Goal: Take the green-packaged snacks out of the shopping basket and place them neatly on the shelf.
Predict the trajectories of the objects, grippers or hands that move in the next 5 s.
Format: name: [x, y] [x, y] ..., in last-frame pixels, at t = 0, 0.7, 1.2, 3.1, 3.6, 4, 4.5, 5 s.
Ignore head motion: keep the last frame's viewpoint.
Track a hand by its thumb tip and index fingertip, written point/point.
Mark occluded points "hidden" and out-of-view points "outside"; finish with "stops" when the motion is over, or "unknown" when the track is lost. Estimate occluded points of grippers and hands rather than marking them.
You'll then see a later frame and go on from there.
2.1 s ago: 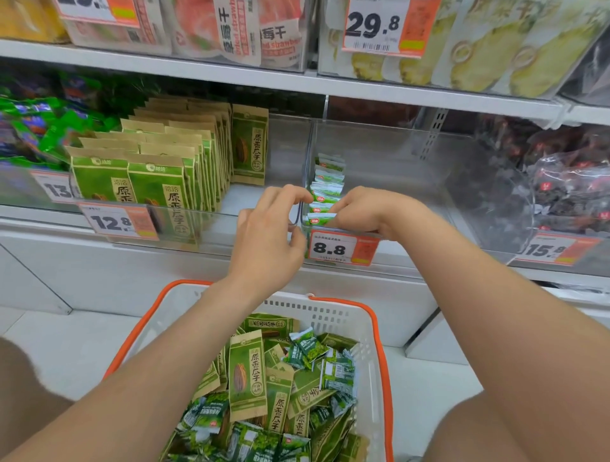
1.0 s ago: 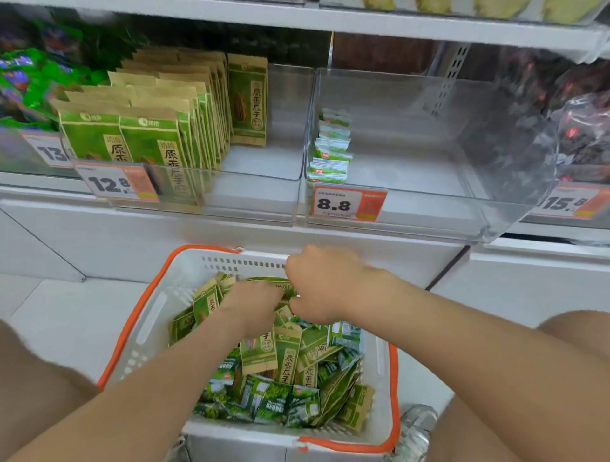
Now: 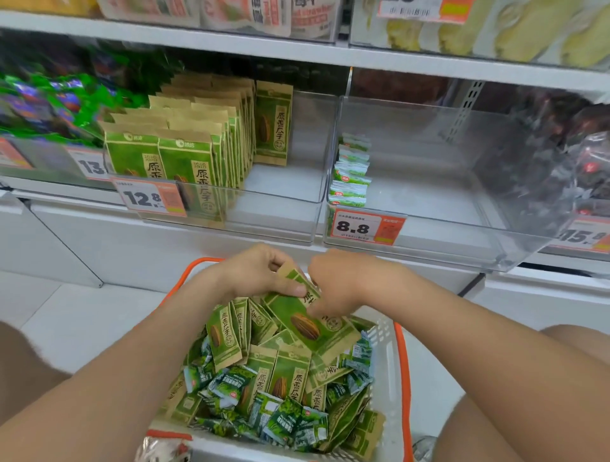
green sunflower seed packet: [313, 317] [266, 160] [247, 114] [263, 131] stops
green sunflower seed packet: [224, 335] [224, 335] [224, 335] [224, 335] [213, 335] [205, 329] [209, 242] [224, 172]
left hand: [302, 296]/[300, 289] [266, 130]/[273, 141] [233, 155]/[213, 101] unknown
right hand: [310, 307]/[331, 295] [275, 163]/[286, 151] [277, 136]/[286, 116] [255, 348]/[229, 321] [226, 339]/[233, 311] [232, 334]/[234, 333] [242, 255]/[237, 240] [238, 184]/[241, 172]

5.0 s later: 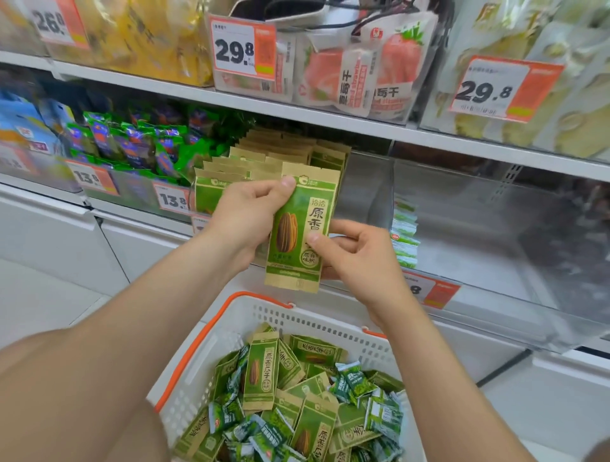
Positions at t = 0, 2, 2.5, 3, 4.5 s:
green sunflower seed packet: [301, 227] [302, 250] stops
green sunflower seed packet: [313, 429] [313, 429] [313, 429] [308, 402] [309, 224]
left hand: [290, 178]/[303, 193] [292, 258]/[283, 251] unknown
right hand: [313, 239]/[314, 228] [326, 211]/[313, 211] [326, 403]/[312, 390] [309, 385]/[310, 385] [310, 226]/[333, 220]

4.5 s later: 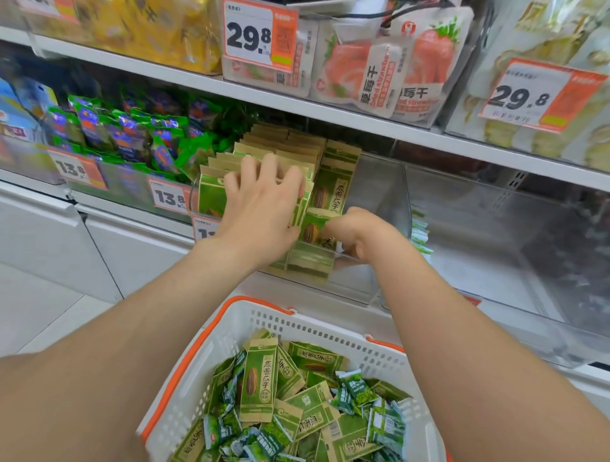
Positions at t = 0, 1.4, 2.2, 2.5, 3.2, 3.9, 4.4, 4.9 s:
green sunflower seed packet: [319, 230] [333, 188] [331, 189] stops
green sunflower seed packet: hidden hidden hidden hidden outside [356, 449] [368, 347] [391, 258]
left hand: [294, 226]/[295, 192] [296, 222]/[297, 186] [313, 224]/[299, 199] [337, 278]/[324, 275] outside [335, 429]/[333, 409] [363, 317]/[356, 314] [375, 333]/[371, 269]
right hand: [319, 231]/[342, 225] [318, 199]/[349, 187] [324, 204]/[337, 208] [361, 219]/[340, 218] outside [389, 441]/[371, 432] [384, 318]/[376, 336] [432, 250]/[437, 235]

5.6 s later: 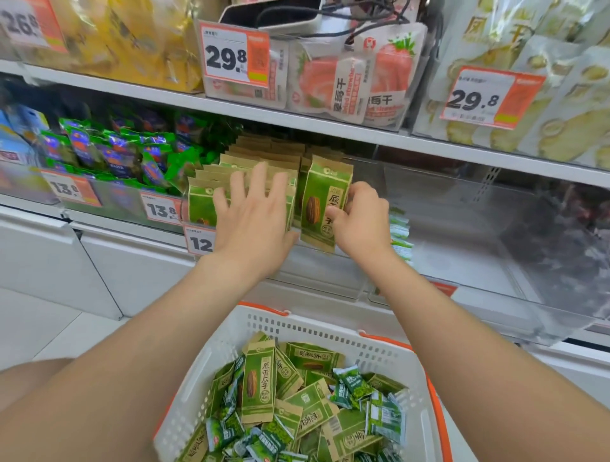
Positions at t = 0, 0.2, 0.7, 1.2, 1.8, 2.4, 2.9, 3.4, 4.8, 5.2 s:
green sunflower seed packet: [324, 204] [319, 208] [313, 199] [312, 201] [312, 201] [312, 201] [312, 201] [312, 201] hidden hidden
green sunflower seed packet: outside outside outside outside outside [381, 438] [408, 354] [396, 276] [310, 206] [310, 206]
left hand: [298, 233]/[283, 174] [300, 228]/[283, 169] [295, 233]/[276, 180] [325, 255]/[315, 250] [360, 459]/[352, 453] [338, 373]/[346, 360] [362, 394]/[377, 358] [365, 333]/[373, 288] [291, 245]/[282, 188] [314, 332]/[311, 325]
right hand: [330, 207]/[343, 202] [325, 209]/[340, 203] [313, 212]/[332, 205] [350, 214]/[339, 208] outside [382, 391]/[372, 389] [403, 278]/[398, 298] [405, 252]/[390, 264] [318, 219]/[330, 218] [341, 318]/[333, 312]

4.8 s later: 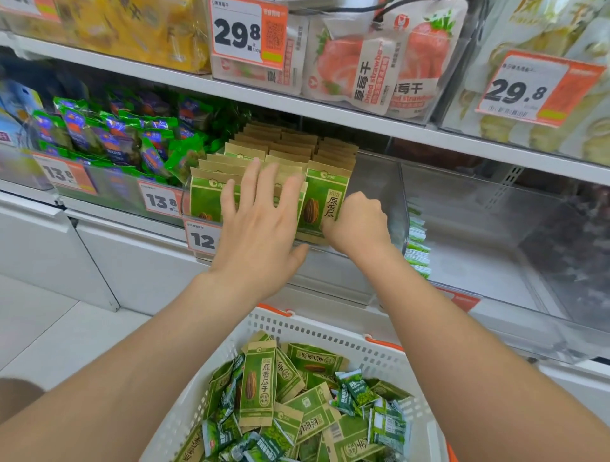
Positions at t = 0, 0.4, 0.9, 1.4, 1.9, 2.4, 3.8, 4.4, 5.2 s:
green sunflower seed packet: outside outside outside outside [347, 396] [356, 310] [321, 207] [315, 216] [315, 216]
left hand: [302, 247]/[294, 184] [323, 342]/[320, 334] [326, 457]/[326, 454] [316, 436]/[324, 450] [334, 402]/[339, 367] [345, 339]/[340, 309] [281, 261]/[289, 235] [269, 354]/[265, 355] [245, 349]/[242, 345]
right hand: [330, 218]/[343, 217] [353, 328]/[344, 321] outside outside [368, 368]/[360, 376] [389, 301]/[389, 306] [321, 225]/[339, 224] [316, 367]/[304, 362] [270, 369]/[274, 357]

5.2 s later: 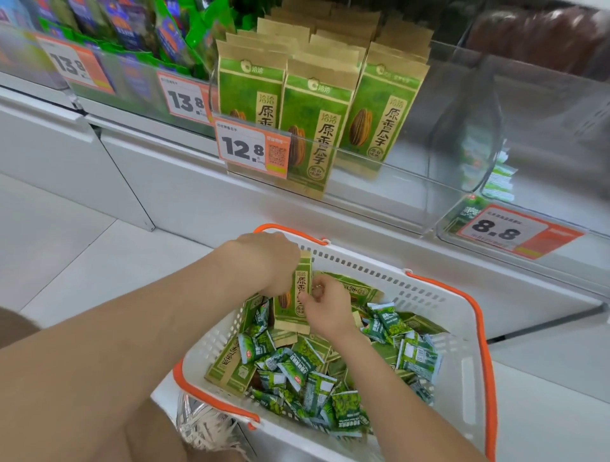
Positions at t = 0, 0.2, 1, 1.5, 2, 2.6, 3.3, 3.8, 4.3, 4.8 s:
green sunflower seed packet: [294, 295] [312, 284] [481, 84] [376, 122] [381, 116] [379, 127] [379, 127] [379, 127] [379, 127] hidden
green sunflower seed packet: hidden hidden [316, 354] [316, 354] [316, 354] [316, 354] [329, 295] [374, 265] [495, 56] [379, 124]
left hand: [283, 271]/[278, 268] [305, 257]/[288, 250] [347, 111]/[352, 98] [323, 165]/[329, 136] [322, 172]/[320, 163] [280, 332]/[275, 341] [302, 325]/[293, 288] [338, 295]/[342, 289] [325, 181]/[332, 140] [305, 198]/[328, 147]
right hand: [305, 293]/[309, 283] [321, 287]/[318, 271] [468, 101]/[503, 77] [380, 119]/[400, 108] [403, 121]/[425, 89] [337, 335]/[327, 322] [344, 267]/[335, 268] [396, 226]/[393, 241] [468, 92]/[497, 74] [384, 120]/[402, 133]

